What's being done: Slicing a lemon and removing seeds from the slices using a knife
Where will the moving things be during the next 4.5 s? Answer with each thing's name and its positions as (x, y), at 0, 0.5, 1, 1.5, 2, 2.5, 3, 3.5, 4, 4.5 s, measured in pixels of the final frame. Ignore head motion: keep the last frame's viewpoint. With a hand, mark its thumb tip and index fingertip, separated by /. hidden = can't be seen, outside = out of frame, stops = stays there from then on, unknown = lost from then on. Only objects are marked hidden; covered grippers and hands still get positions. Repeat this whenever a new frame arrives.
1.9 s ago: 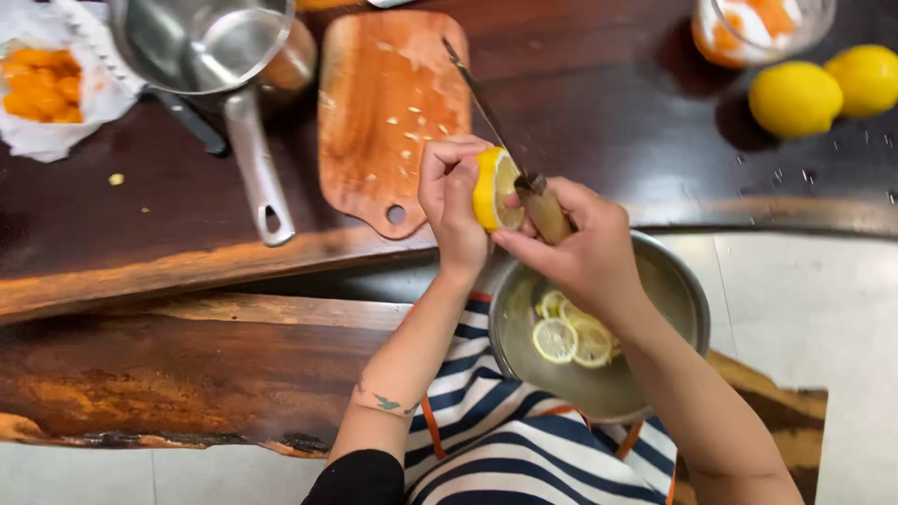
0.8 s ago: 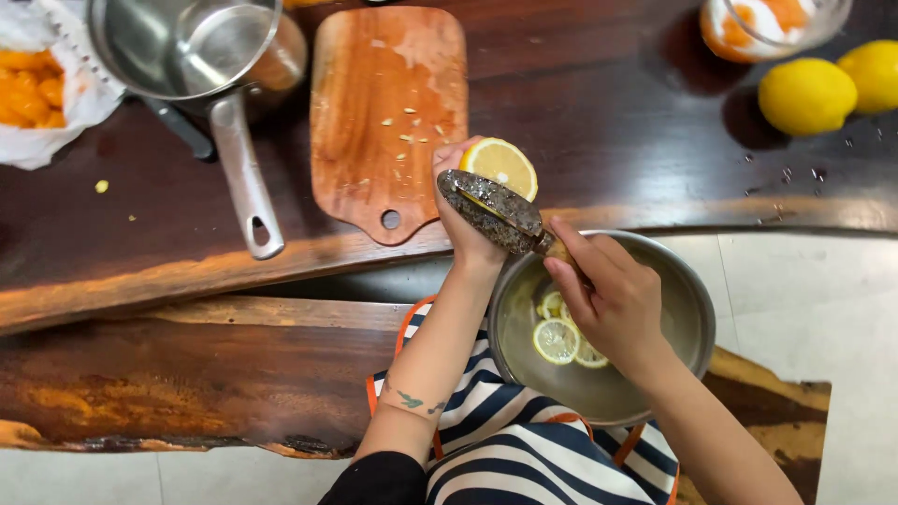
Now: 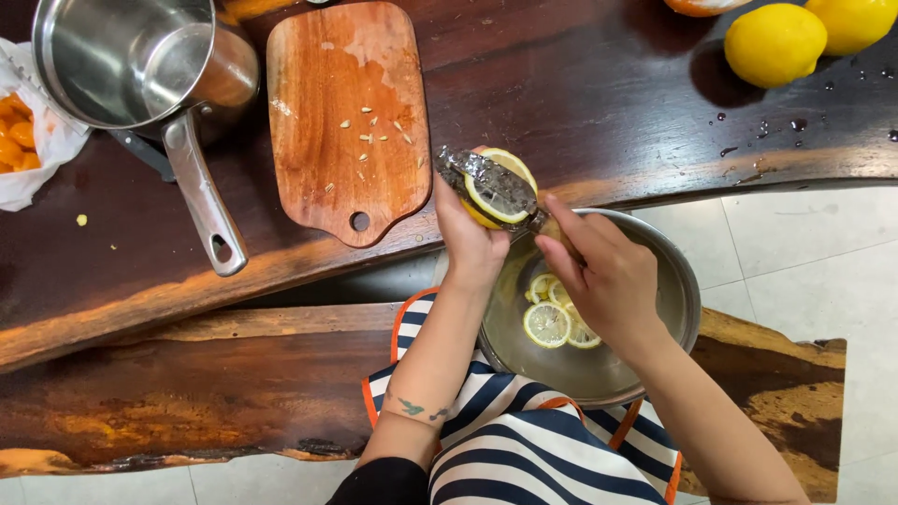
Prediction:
lemon half: (495, 192) (497, 194) (503, 197) (505, 204) (510, 211) (508, 211) (549, 246) (544, 245) (546, 244) (539, 236)
wooden-handled slotted knife: (516, 205) (519, 204) (526, 208) (532, 202) (546, 192) (564, 192) (620, 172) (672, 162) (625, 163) (590, 203)
thin lemon slice: hidden hidden hidden hidden (518, 209) (512, 206) (553, 245) (548, 246) (553, 245) (547, 237)
left hand: (452, 158)/(475, 159) (454, 156)/(475, 156) (456, 163)/(483, 157) (471, 167)/(492, 162) (483, 188)/(492, 180) (484, 184)/(482, 175) (531, 208)/(545, 207) (525, 205)/(538, 204) (523, 206)/(538, 206) (512, 201)/(526, 201)
right hand: (541, 238)/(546, 201) (548, 240)/(553, 205) (556, 243)/(560, 206) (559, 238)/(564, 203) (577, 236)/(583, 198) (594, 236)/(602, 198) (635, 204)/(616, 230) (606, 250)/(623, 238) (560, 268)/(598, 216) (538, 293)/(576, 221)

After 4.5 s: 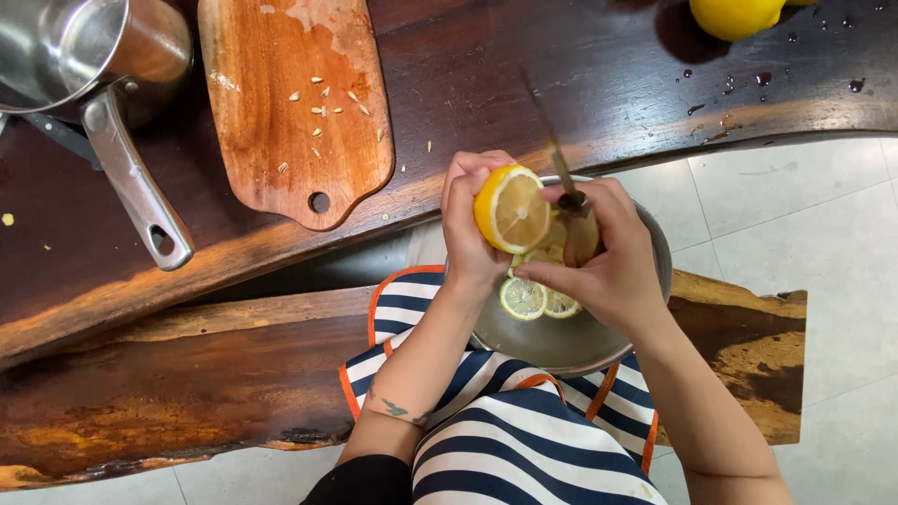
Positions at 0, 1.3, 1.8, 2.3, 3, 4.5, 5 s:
lemon half: (511, 209) (460, 205) (369, 184) (352, 186) (286, 142) (291, 141) (265, 145)
wooden-handled slotted knife: (561, 171) (603, 54) (446, 21) (400, 0) (620, 247) (283, 79) (288, 79)
thin lemon slice: (521, 210) (527, 155) (406, 142) (366, 124) (505, 244) stops
left hand: (481, 173)/(495, 173) (483, 167)/(475, 141) (383, 142)/(372, 134) (349, 145)/(353, 149) (230, 109)/(227, 72) (200, 123)/(236, 116) (187, 146)/(210, 132)
right hand: (513, 268)/(548, 191) (548, 136)/(558, 140) (417, 113)/(430, 113) (372, 88)/(395, 91) (612, 290)/(603, 254) (321, 185)/(319, 132) (336, 181)/(327, 135)

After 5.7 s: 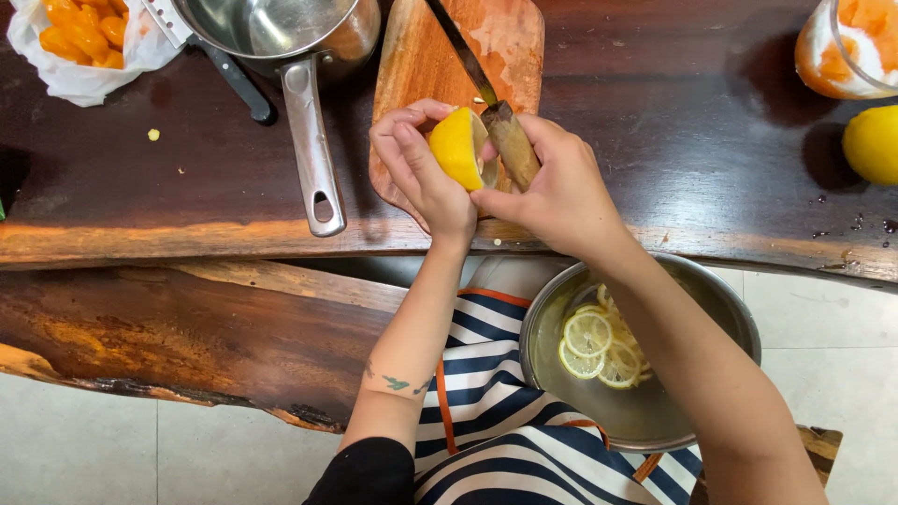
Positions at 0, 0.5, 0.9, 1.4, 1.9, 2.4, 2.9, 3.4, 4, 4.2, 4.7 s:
wooden-handled slotted knife: (487, 95) (491, 87) (477, 116) (482, 111) (549, 88) (492, 107) (494, 96) (497, 86) (498, 80) (491, 86) (490, 88)
left hand: (397, 132)/(419, 121) (371, 125)/(400, 119) (379, 121)/(413, 114) (384, 118)/(417, 112) (376, 115)/(418, 106) (386, 114)/(429, 101) (394, 109)/(439, 99) (391, 109)/(435, 101) (387, 106)/(432, 98) stops
right hand: (479, 194)/(490, 156) (487, 168)/(493, 151) (469, 177)/(486, 167) (475, 172)/(484, 159) (522, 152)/(529, 138) (477, 203)/(498, 127) (477, 196)/(511, 159) (469, 204)/(515, 118) (462, 199)/(511, 112) (462, 199)/(504, 104) (457, 192)/(501, 109)

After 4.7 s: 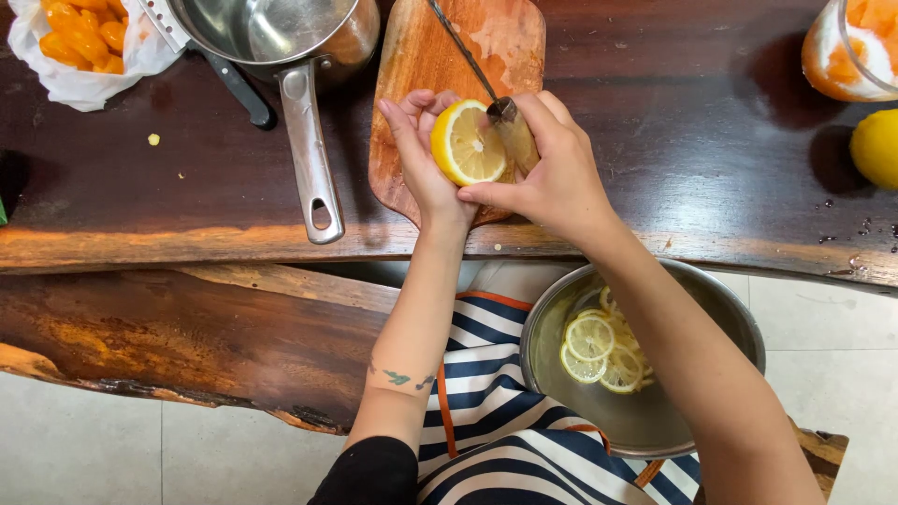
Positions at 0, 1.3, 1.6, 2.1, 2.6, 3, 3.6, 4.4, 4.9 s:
lemon half: (470, 143) (465, 141) (484, 155) (648, 259) (678, 294) (664, 280) (683, 283) (667, 297) (658, 300)
wooden-handled slotted knife: (490, 93) (511, 97) (571, 123) (667, 334) (692, 359) (684, 356) (676, 338) (696, 325) (698, 327)
left hand: (381, 110)/(429, 103) (375, 111)/(426, 101) (408, 126)/(464, 119) (615, 215)/(648, 223) (654, 257)/(668, 261) (637, 245)/(653, 245) (662, 248)/(674, 251) (654, 258)/(657, 267) (641, 262)/(649, 268)
right hand: (457, 198)/(501, 114) (470, 189)/(503, 138) (540, 194)/(560, 147) (692, 376)/(705, 339) (707, 398)/(725, 363) (705, 401)/(722, 363) (695, 380)/(712, 344) (709, 374)/(727, 339) (710, 376)/(728, 340)

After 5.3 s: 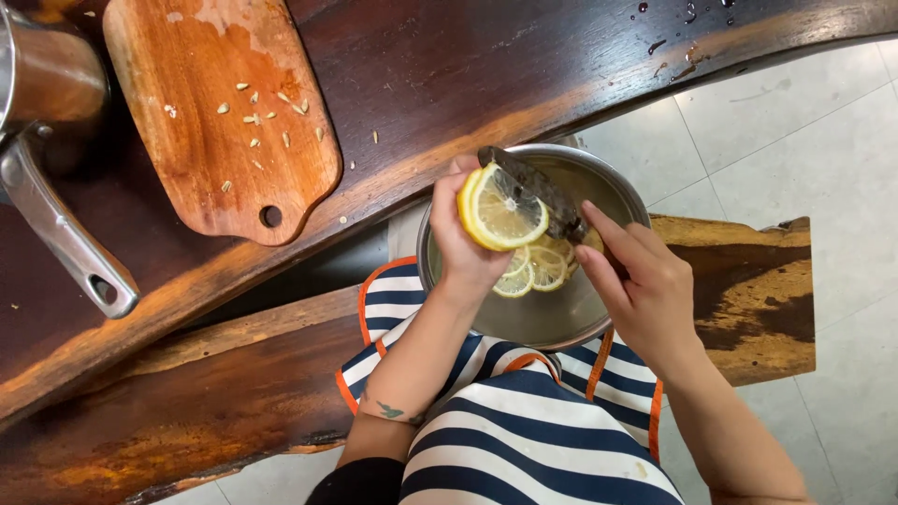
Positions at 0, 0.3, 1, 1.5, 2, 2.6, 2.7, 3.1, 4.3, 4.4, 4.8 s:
lemon half: (500, 209) (511, 217) (537, 250) (514, 235) (509, 233) (497, 218) (478, 208) (337, 160) (201, 118) (207, 117) (200, 111)
wooden-handled slotted knife: (556, 209) (560, 206) (607, 184) (698, 192) (637, 208) (554, 205) (528, 193) (327, 131) (174, 53) (171, 52) (176, 38)
thin lemon slice: (509, 205) (516, 213) (544, 246) (604, 253) (577, 280) (514, 258) stops
left hand: (467, 175)/(474, 173) (481, 187)/(486, 188) (516, 209)/(531, 210) (490, 196)/(507, 201) (483, 196)/(502, 192) (467, 185)/(488, 178) (445, 175)/(467, 168) (286, 125)/(296, 125) (133, 99)/(146, 86) (140, 97)/(155, 85) (129, 94)/(143, 84)
right hand: (581, 250)/(585, 209) (584, 248)/(589, 207) (566, 255)/(576, 231) (630, 270)/(648, 265) (596, 283)/(605, 267) (520, 263)/(534, 219) (507, 248)/(515, 207) (360, 189)/(355, 148) (257, 157)/(236, 93) (258, 154)/(238, 91) (252, 154)/(239, 80)

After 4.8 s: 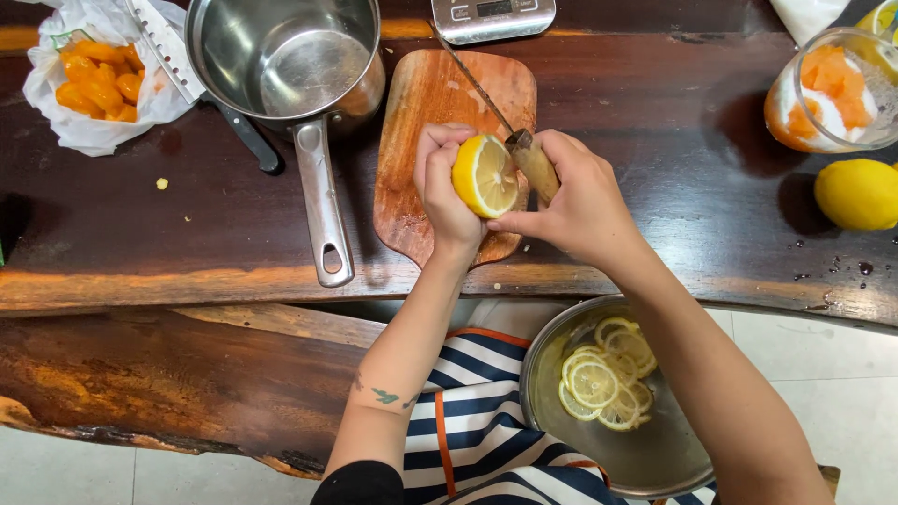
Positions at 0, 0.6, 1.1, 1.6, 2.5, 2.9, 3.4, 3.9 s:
wooden-handled slotted knife: (505, 126) (494, 137) (488, 138) (484, 141) (495, 129) (473, 141) (495, 131) (482, 140)
left hand: (449, 143)/(460, 141) (442, 142)/(453, 136) (440, 139)/(453, 134) (442, 136)/(447, 141) (445, 129)/(454, 129) (453, 124)/(463, 130) (447, 128)/(459, 133) (446, 131)/(448, 143)
right hand: (496, 218)/(528, 170) (485, 212)/(516, 185) (486, 203)/(506, 163) (486, 196)/(505, 164) (483, 197)/(507, 153) (482, 199)/(499, 158) (484, 196)/(506, 159) (492, 195)/(517, 175)

